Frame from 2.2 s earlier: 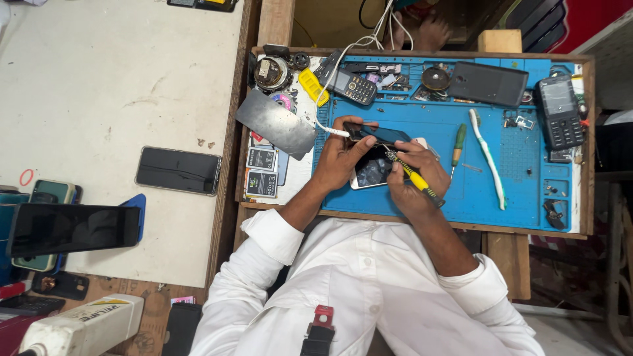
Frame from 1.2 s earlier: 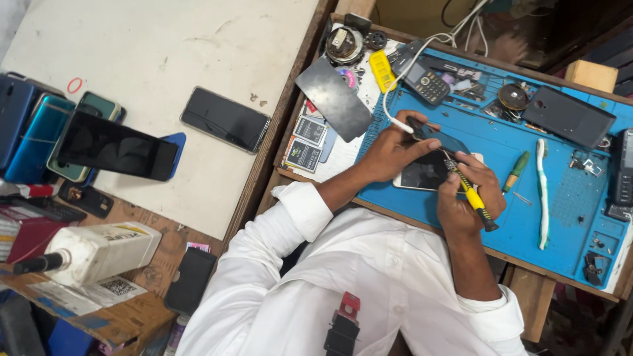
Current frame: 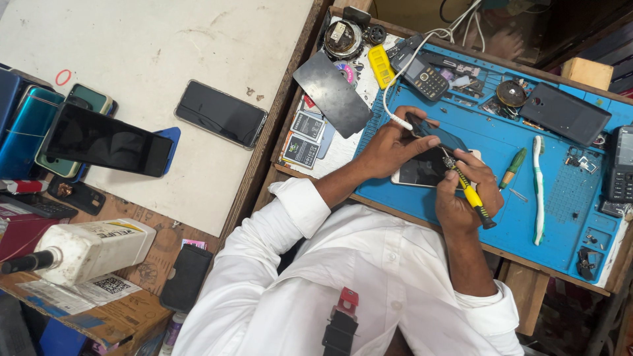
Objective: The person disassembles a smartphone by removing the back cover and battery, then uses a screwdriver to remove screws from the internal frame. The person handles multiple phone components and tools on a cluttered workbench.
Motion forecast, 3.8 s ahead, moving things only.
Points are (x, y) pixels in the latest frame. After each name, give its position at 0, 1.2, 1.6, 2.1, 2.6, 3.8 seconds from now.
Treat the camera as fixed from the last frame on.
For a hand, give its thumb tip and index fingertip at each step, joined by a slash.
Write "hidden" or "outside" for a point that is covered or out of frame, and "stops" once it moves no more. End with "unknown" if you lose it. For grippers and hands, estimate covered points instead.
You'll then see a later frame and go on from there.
left hand: (432, 142)/(423, 118) (432, 156)/(431, 115) (434, 154)/(429, 117) (434, 151)/(427, 118) stops

